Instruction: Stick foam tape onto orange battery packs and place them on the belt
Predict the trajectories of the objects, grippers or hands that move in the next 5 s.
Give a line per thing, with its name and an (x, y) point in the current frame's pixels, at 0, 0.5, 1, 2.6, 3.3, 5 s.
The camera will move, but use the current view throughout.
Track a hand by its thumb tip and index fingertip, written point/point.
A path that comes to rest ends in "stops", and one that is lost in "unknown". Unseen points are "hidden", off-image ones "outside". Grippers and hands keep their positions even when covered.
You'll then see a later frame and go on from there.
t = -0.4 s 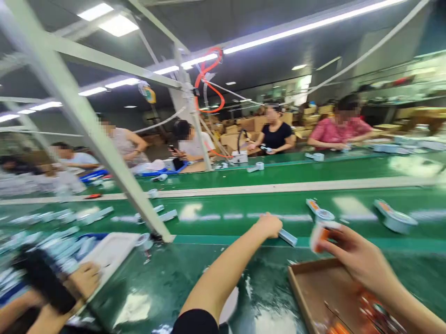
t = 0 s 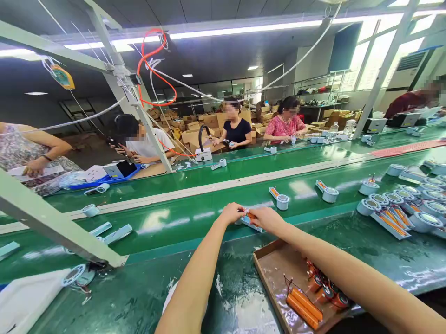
white foam tape roll: (171, 297) (171, 297) (211, 294) (234, 291) (271, 286) (206, 283)
orange battery pack: (251, 215) (264, 208) (280, 199) stops
orange battery pack: (307, 303) (307, 303) (307, 303) (310, 296) (301, 281) hidden
light blue fan housing: (248, 220) (247, 217) (277, 207) stops
left hand: (247, 214)/(243, 212) (252, 211)/(249, 210) (215, 298)/(217, 272) (220, 330)/(225, 302) (246, 316)/(263, 302) (171, 253)/(173, 256)
right hand: (252, 221)/(249, 216) (252, 225)/(256, 220) (362, 333)/(351, 330) (309, 293)/(306, 285) (291, 286)/(297, 265) unknown

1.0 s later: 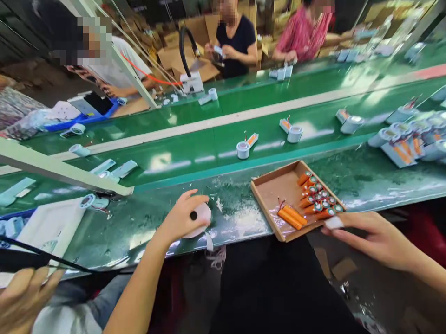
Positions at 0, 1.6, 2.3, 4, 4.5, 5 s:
white foam tape roll: (195, 217) (225, 212) (265, 207) (193, 208) stops
orange battery pack: (295, 215) (292, 212) (295, 202) hidden hidden (249, 148)
light blue fan housing: hidden hidden hidden (142, 168) (214, 149) (243, 156)
left hand: (209, 217)/(210, 200) (213, 235)/(217, 219) (235, 227)/(251, 218) (161, 187)/(165, 189) (212, 156)/(208, 156) (242, 153)/(237, 153)
right hand: (332, 233)/(323, 231) (290, 210)/(289, 205) (281, 206)/(289, 190) unknown

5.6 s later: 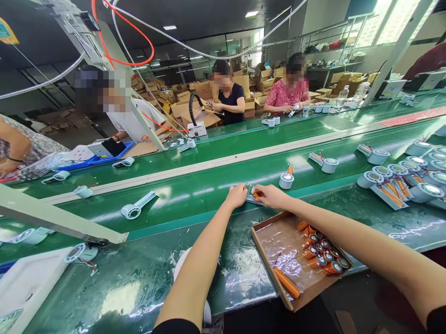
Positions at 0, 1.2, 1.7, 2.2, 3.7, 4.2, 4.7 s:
white foam tape roll: (184, 267) (207, 264) (226, 279) (206, 266) (264, 291) (198, 275) (198, 275)
orange battery pack: (256, 195) (284, 172) stops
orange battery pack: (286, 283) (286, 283) (286, 283) (288, 270) (291, 257) hidden hidden
light blue fan housing: (251, 197) (278, 178) stops
light blue fan housing: (137, 206) (137, 206) (137, 206) (137, 206) (137, 206) (137, 206) (201, 184)
left hand: (251, 192)/(246, 191) (202, 278)/(206, 263) (211, 302)/(220, 298) (225, 301)/(219, 283) (274, 326)/(273, 301) (190, 235)/(189, 226) (196, 196)/(198, 187)
right hand: (256, 199)/(253, 195) outside outside (294, 273)/(295, 261) (305, 252)/(308, 238) unknown

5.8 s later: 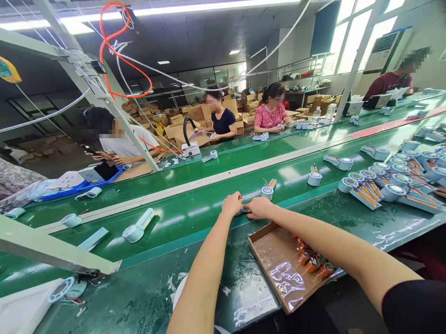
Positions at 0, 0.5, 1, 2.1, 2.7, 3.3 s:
white foam tape roll: (180, 292) (180, 292) (189, 302) (196, 278) (247, 286) (254, 294)
orange battery pack: (258, 200) (265, 205) stops
orange battery pack: hidden hidden hidden (279, 259) (294, 245) (293, 272)
light blue fan housing: (243, 209) (258, 207) stops
left hand: (244, 202)/(239, 200) (243, 208)/(241, 198) (198, 329)/(206, 297) (211, 314)/(201, 287) (244, 307)/(252, 292) (246, 314)/(262, 296)
right hand: (247, 216)/(248, 210) (296, 223)/(289, 208) (263, 250)/(256, 241) (279, 262)/(282, 259) (297, 244)/(289, 227) (294, 283)/(285, 263)

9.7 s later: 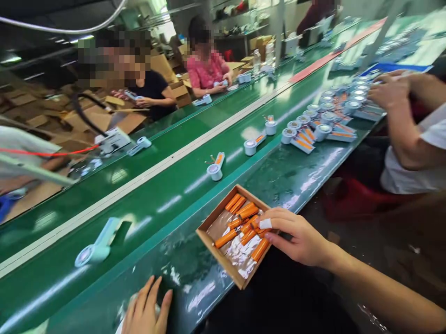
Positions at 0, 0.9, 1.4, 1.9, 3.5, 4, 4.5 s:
orange battery pack: (226, 238) (226, 238) (226, 238) (220, 244) hidden hidden (193, 203)
light blue fan housing: (98, 244) (98, 244) (98, 244) (98, 244) (121, 235) (156, 226) (187, 219)
left hand: (161, 303)/(155, 284) outside unknown
right hand: (268, 232)/(258, 229) outside outside (224, 246)/(221, 245) unknown

